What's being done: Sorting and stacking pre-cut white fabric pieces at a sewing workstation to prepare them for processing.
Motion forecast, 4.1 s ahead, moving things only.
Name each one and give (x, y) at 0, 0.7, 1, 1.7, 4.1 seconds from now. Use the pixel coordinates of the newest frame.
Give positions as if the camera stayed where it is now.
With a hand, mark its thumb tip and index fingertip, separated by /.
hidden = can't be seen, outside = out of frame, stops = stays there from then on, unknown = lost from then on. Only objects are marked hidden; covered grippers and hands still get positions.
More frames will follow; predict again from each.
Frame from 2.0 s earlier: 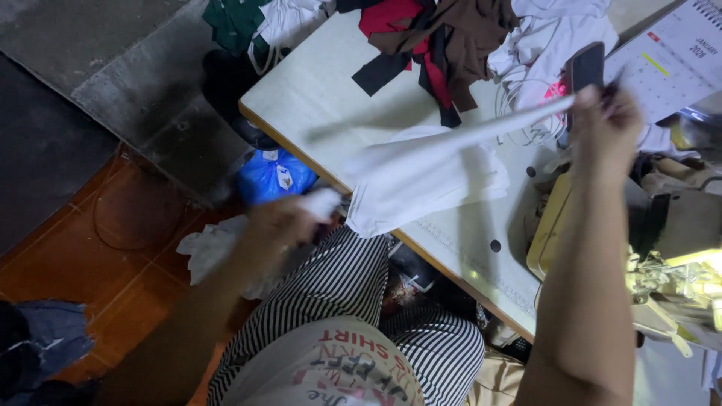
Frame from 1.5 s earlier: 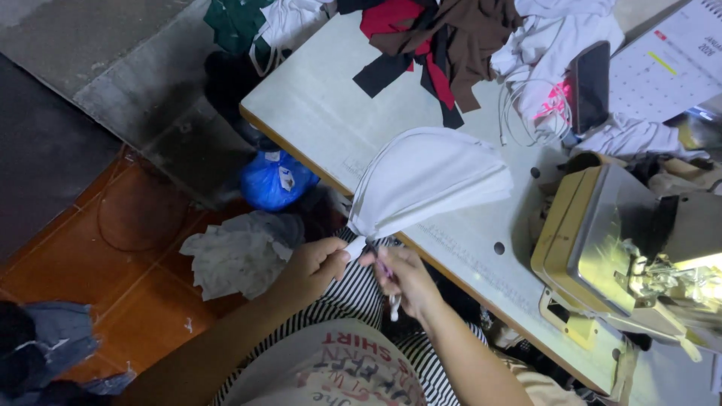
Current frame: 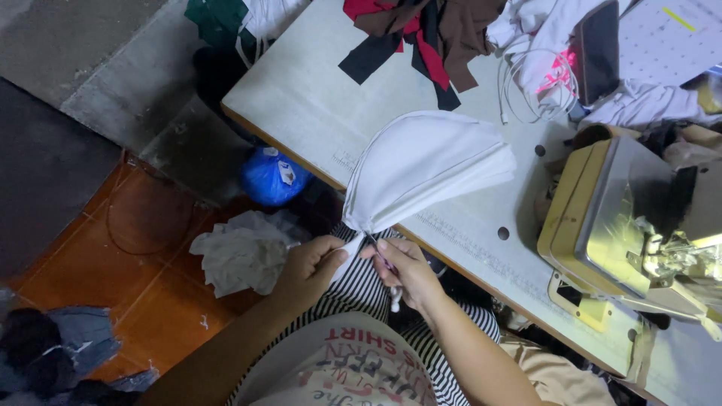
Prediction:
thread snips: (379, 251) hidden hidden (375, 250) (586, 144)
white fabric piece: (346, 257) (520, 184) (488, 178) (425, 168) hidden
white fabric piece: hidden (305, 241) (293, 208) (334, 279) hidden
left hand: (344, 248)/(347, 262) (301, 246)/(303, 249) (278, 221)/(284, 217) (329, 269)/(344, 274) (292, 275)/(298, 273)
right hand: (378, 239)/(361, 252) (639, 148)/(656, 168) unknown

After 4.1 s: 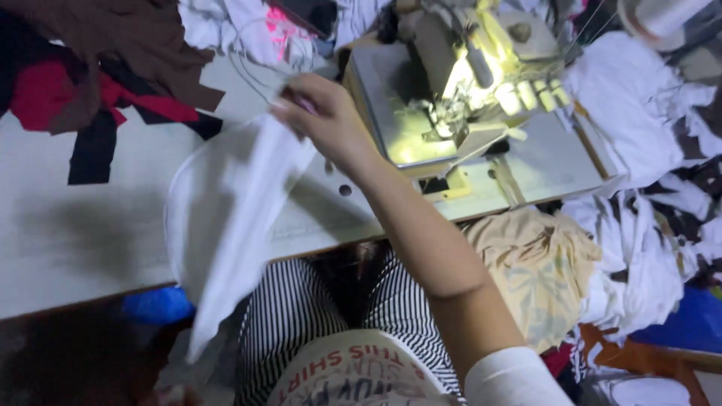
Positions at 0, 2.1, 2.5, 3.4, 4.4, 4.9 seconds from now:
thread snips: (302, 101) (299, 105) (248, 310) (360, 94) (229, 304) (266, 208)
white fabric piece: hidden (215, 351) (223, 363) (226, 238) (95, 245) (95, 245)
white fabric piece: hidden hidden hidden (208, 370) (227, 356) (232, 295)
left hand: (216, 384)/(225, 373) (207, 364)/(219, 353) (216, 378)/(229, 380) (192, 386)/(202, 367) (216, 375)/(234, 380) (219, 377)/(231, 362)
right hand: (273, 104)/(292, 114) (283, 117)/(286, 106) (231, 301)/(231, 324) (311, 149)/(315, 120) (227, 299)/(229, 318) (248, 227)/(240, 212)

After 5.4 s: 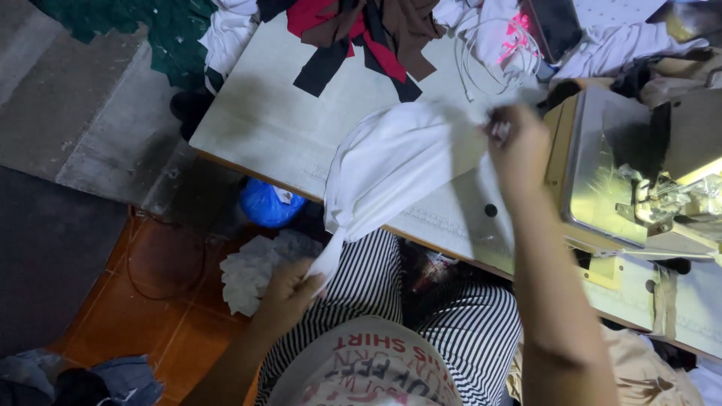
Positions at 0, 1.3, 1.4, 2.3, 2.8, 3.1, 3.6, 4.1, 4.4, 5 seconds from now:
thread snips: (498, 129) (523, 47) (524, 61) (366, 270) (566, 22) (504, 136) (363, 249) (366, 253) (398, 249) (507, 125)
white fabric piece: (400, 164) (424, 172) (424, 172) hidden hidden hidden hidden hidden hidden hidden
white fabric piece: (325, 263) (381, 134) (397, 130) (407, 169) (407, 169) hidden hidden hidden hidden hidden
white fabric piece: hidden (256, 266) (271, 246) (334, 282) (410, 120) (394, 165) (397, 163) (397, 163) (397, 163) hidden
white fabric piece: hidden hidden hidden hidden (242, 248) (304, 286) (295, 300) (301, 302) (329, 307) (397, 166)
left hand: (321, 275)/(328, 280) (263, 252)/(264, 265) (272, 251)/(278, 253) (325, 288)/(326, 296) (247, 256)/(253, 243) (322, 281)/(336, 276) (321, 295)/(333, 299) (319, 302)/(336, 287) (320, 313)/(321, 325) (326, 258)/(336, 258)
right hand: (487, 130)/(488, 118) (494, 49)/(499, 51) (503, 65)/(502, 65) (349, 276)/(341, 262) (520, 36)/(522, 44) (476, 144)/(486, 127) (359, 243)/(352, 265) (360, 245)/(350, 264) (377, 253)/(378, 246) (485, 128)/(490, 119)

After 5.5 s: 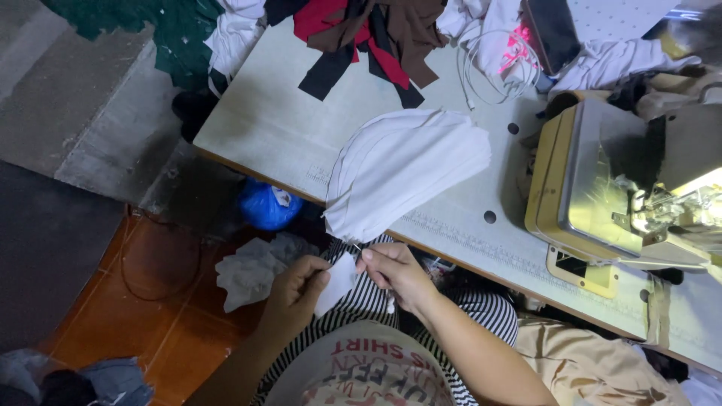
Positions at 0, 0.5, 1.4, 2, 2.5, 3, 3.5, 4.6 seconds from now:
thread snips: (364, 256) (606, 102) (362, 249) (603, 95) (457, 195) (368, 255) (620, 85) (368, 259)
white fabric piece: (336, 282) (426, 207) (382, 167) (382, 167) hidden hidden hidden hidden
white fabric piece: hidden (280, 287) (331, 274) (425, 191) (384, 170) (384, 170) (384, 170) hidden
white fabric piece: hidden hidden hidden (261, 284) (326, 282) (325, 284) (452, 171) (403, 169)
white fabric piece: hidden hidden hidden hidden hidden hidden (269, 273) (326, 287)
left hand: (327, 275)/(333, 278) (273, 286)/(281, 284) (324, 278)/(334, 277) (255, 287)/(266, 276) (320, 279)/(327, 283) (317, 285)/(326, 287) (249, 279)/(258, 270) (320, 295)/(329, 280)
right hand: (364, 251)/(359, 270) (536, 110)/(550, 118) (364, 250)/(351, 265) (545, 104)/(563, 127) (471, 178)/(464, 177) (370, 249)/(361, 268) (559, 103)/(566, 102) (364, 257)/(352, 264)

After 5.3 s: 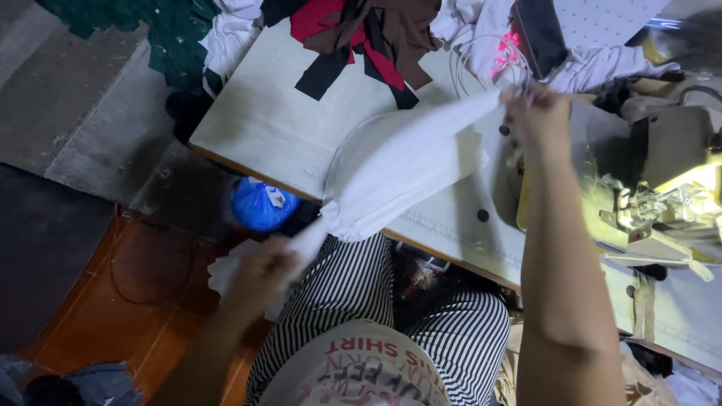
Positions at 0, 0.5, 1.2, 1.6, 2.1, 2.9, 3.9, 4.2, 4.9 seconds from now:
thread snips: (523, 91) (355, 246) (589, 73) (501, 139) (360, 240) (535, 93) (382, 259) (610, 95) hidden
white fabric piece: (302, 248) (320, 273) (433, 159) (405, 176) (403, 169) hidden hidden hidden hidden
white fabric piece: hidden hidden (255, 265) (318, 272) (318, 282) (401, 146) (395, 157) (395, 157) hidden
white fabric piece: hidden hidden hidden hidden hidden (308, 234) (345, 277) (439, 192) (393, 159)
white fabric piece: hidden hidden hidden hidden hidden hidden hidden (283, 287) (335, 253)
left hand: (296, 256)/(298, 265) (313, 280)/(323, 281) (243, 267)/(247, 257) (308, 279)/(320, 268) (311, 291)/(326, 282) (305, 247)/(301, 234) (345, 277)/(343, 274) (281, 291)/(287, 296) (338, 248)/(345, 274)
right hand: (505, 92)/(511, 96) (354, 244)/(341, 256) (550, 78)/(557, 89) (475, 144)/(484, 134) (361, 238)/(351, 255) (505, 102)/(519, 95) (368, 257)/(365, 262) (573, 106)/(573, 118) (450, 188)/(447, 197)

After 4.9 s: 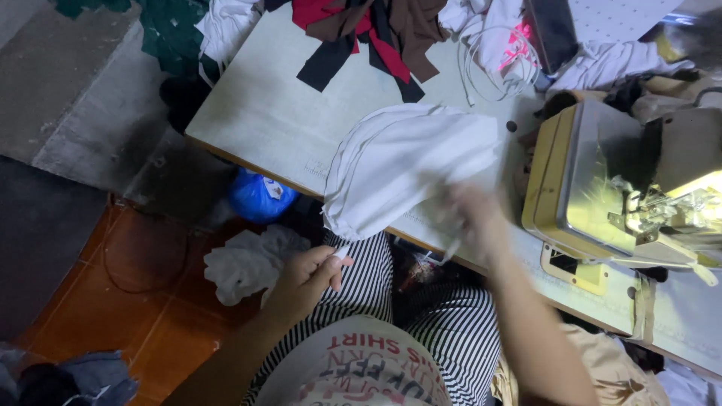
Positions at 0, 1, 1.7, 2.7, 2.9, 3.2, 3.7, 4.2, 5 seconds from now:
thread snips: hidden (645, 104) hidden hidden (713, 80) (589, 69) (367, 268) (356, 264) (594, 57)
white fabric piece: (338, 255) (449, 195) (410, 178) (410, 178) (410, 178) (410, 178) hidden hidden hidden
white fabric piece: hidden (274, 287) (335, 243) (556, 190) (505, 181) (422, 133) (405, 178) stops
white fabric piece: hidden hidden hidden (309, 276) (249, 256) (233, 234) (321, 284) (321, 286) (425, 130)
left hand: (342, 250)/(348, 276) (269, 276)/(278, 285) (328, 246)/(326, 233) (283, 279)/(287, 275) (193, 254)/(192, 254) (182, 256)/(187, 247) (322, 287)/(335, 289) (321, 290)/(336, 288) (216, 248)/(223, 237)
right hand: (457, 190)/(454, 198) (605, 106)/(603, 127) (428, 217)/(424, 218) (713, 156)/(680, 163) (668, 96)/(651, 92) (563, 76)/(564, 88) (375, 263)/(358, 275) (356, 256)/(347, 281) (562, 60)/(568, 81)

